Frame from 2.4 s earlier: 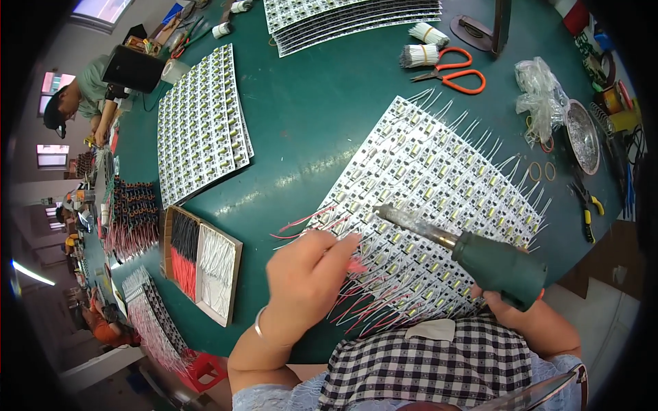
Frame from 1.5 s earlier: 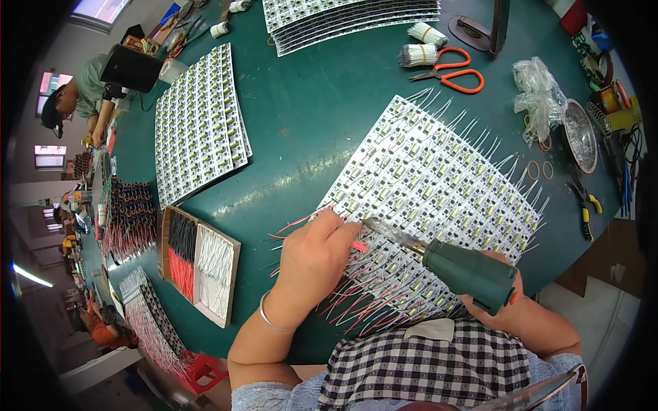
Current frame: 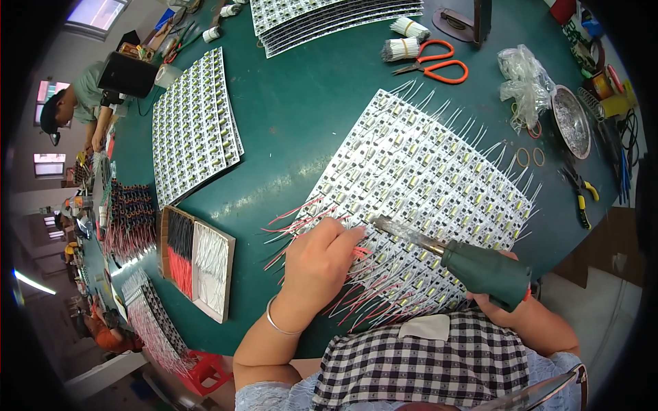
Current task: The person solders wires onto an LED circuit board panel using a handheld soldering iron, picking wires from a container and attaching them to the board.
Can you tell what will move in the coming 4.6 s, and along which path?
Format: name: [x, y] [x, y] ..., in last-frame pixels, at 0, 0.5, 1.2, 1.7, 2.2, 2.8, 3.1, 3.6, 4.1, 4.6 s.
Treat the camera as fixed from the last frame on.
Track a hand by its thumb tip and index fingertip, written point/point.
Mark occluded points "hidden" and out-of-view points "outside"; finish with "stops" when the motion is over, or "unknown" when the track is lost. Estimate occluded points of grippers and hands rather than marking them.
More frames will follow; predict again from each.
green soldering gun: [469, 265] [452, 266] [470, 268] [475, 271] [464, 274] [468, 273] [483, 273] [490, 278] [481, 285] [470, 289]
small bunch of red wires: [360, 253] [364, 249] [361, 246] [373, 259] [372, 258] [369, 254] [370, 251] [376, 260] [384, 266] [386, 267]
left hand: [347, 248]/[357, 233] [348, 245]/[358, 233] [346, 246]/[354, 236] [360, 254]/[370, 242] [361, 252]/[367, 241] [358, 249]/[368, 236] [359, 248]/[367, 239] [368, 259]/[376, 242] [372, 264]/[382, 249] [376, 262]/[383, 251]
right hand: [472, 290]/[464, 274] [458, 299]/[453, 272] [473, 293]/[463, 271] [472, 304]/[469, 283] [467, 305]/[462, 286] [467, 306]/[467, 279] [481, 300]/[478, 272] [489, 302]/[484, 283] [483, 310]/[479, 291] [466, 323]/[477, 279]

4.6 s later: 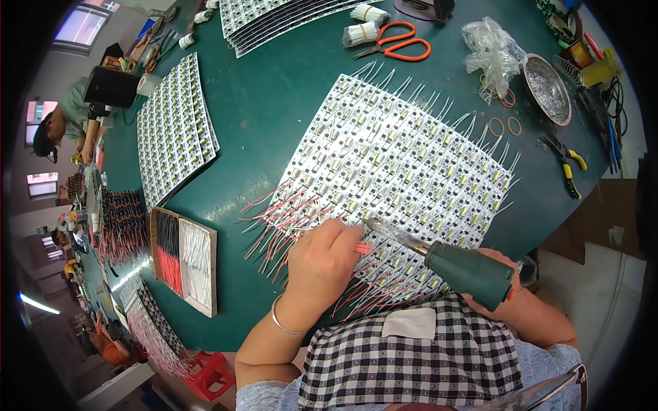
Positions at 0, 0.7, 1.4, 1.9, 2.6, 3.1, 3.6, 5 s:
green soldering gun: [452, 266] [477, 265] [474, 271] [463, 274] [504, 271] [480, 283] [472, 283] [479, 293]
small bunch of red wires: [362, 249] [362, 245] [375, 256] [376, 255] [359, 270] [385, 263] [386, 263] [398, 270]
left hand: [352, 244]/[356, 232] [352, 243]/[354, 232] [365, 250]/[370, 239] [364, 251]/[372, 237] [358, 267]/[357, 255] [374, 256]/[383, 246] [374, 257]/[384, 246] [385, 266]/[398, 255]
right hand: [453, 302]/[458, 255] [473, 292]/[468, 266] [471, 302]/[468, 274] [465, 303]/[468, 266] [496, 298]/[489, 269] [480, 300]/[470, 286] [467, 305]/[467, 281] [468, 303]/[465, 281]

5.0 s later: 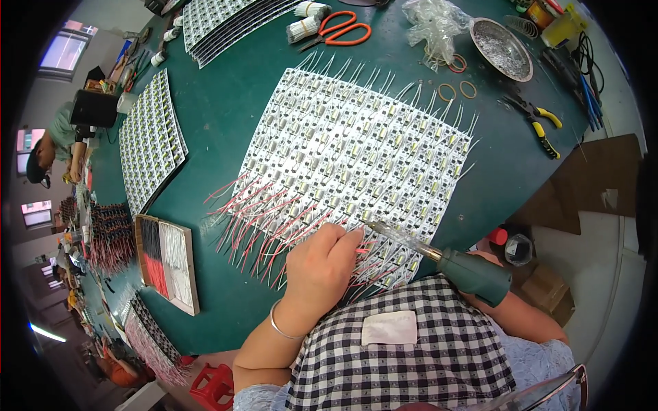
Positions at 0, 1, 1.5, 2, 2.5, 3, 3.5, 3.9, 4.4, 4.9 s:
green soldering gun: [461, 270] [466, 272] [470, 276] [464, 275] [478, 275] [467, 272] [478, 272] [486, 264] [507, 249] [515, 254]
small bunch of red wires: [362, 250] [356, 253] [375, 255] [373, 254] [373, 253] [374, 251] [376, 248] [376, 247] [244, 254] [219, 253]
left hand: [348, 247]/[359, 234] [344, 253]/[353, 239] [360, 255]/[371, 242] [360, 250]/[372, 238] [359, 250]/[372, 238] [361, 248]/[372, 239] [361, 246]/[371, 237] [361, 246]/[371, 237] [242, 263]/[234, 250] [209, 264]/[213, 251]
right hand: [451, 282]/[443, 259] [451, 281]/[446, 265] [468, 281]/[460, 263] [458, 286]/[455, 268] [465, 287]/[460, 266] [460, 292]/[457, 267] [461, 292]/[465, 263] [474, 281]/[470, 265] [498, 277]/[490, 246] [503, 287]/[493, 249]

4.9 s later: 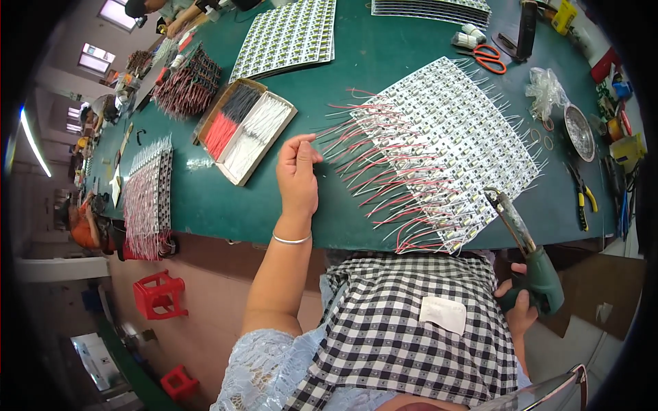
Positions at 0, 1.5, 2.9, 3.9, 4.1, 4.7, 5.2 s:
green soldering gun: [539, 269] [523, 286] [517, 288] [500, 293] [498, 293] [512, 301] [508, 305]
small bunch of red wires: [318, 139] [458, 212] [458, 210] [462, 220] [462, 220] [465, 221] [469, 232]
left hand: [303, 142]/[312, 136] [442, 213]/[457, 206] [440, 214]/[456, 208] [445, 224]/[462, 221] [446, 222]/[461, 221] [448, 223]/[465, 219] [454, 237]/[468, 231]
right hand: [524, 290]/[521, 263] [507, 295]/[506, 280] [502, 294]/[505, 279] [490, 306]/[495, 287] [489, 306]/[496, 288] [497, 306]/[504, 292] [495, 311]/[501, 298]

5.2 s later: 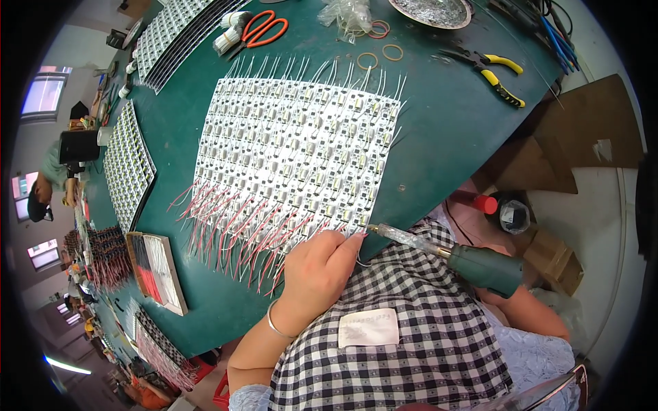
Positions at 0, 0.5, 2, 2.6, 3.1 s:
green soldering gun: [472, 264] [464, 265] [477, 205] [470, 176] [471, 178]
small bunch of red wires: [362, 235] [360, 234] [199, 205] [224, 151] hidden
left hand: [349, 252]/[357, 239] [346, 250]/[357, 239] [191, 211]/[201, 211] [230, 148]/[222, 150] [168, 159]/[180, 141]
right hand: [459, 279]/[457, 264] [456, 283]/[451, 266] [471, 239]/[449, 202] [466, 210]/[445, 173] [461, 215]/[444, 172]

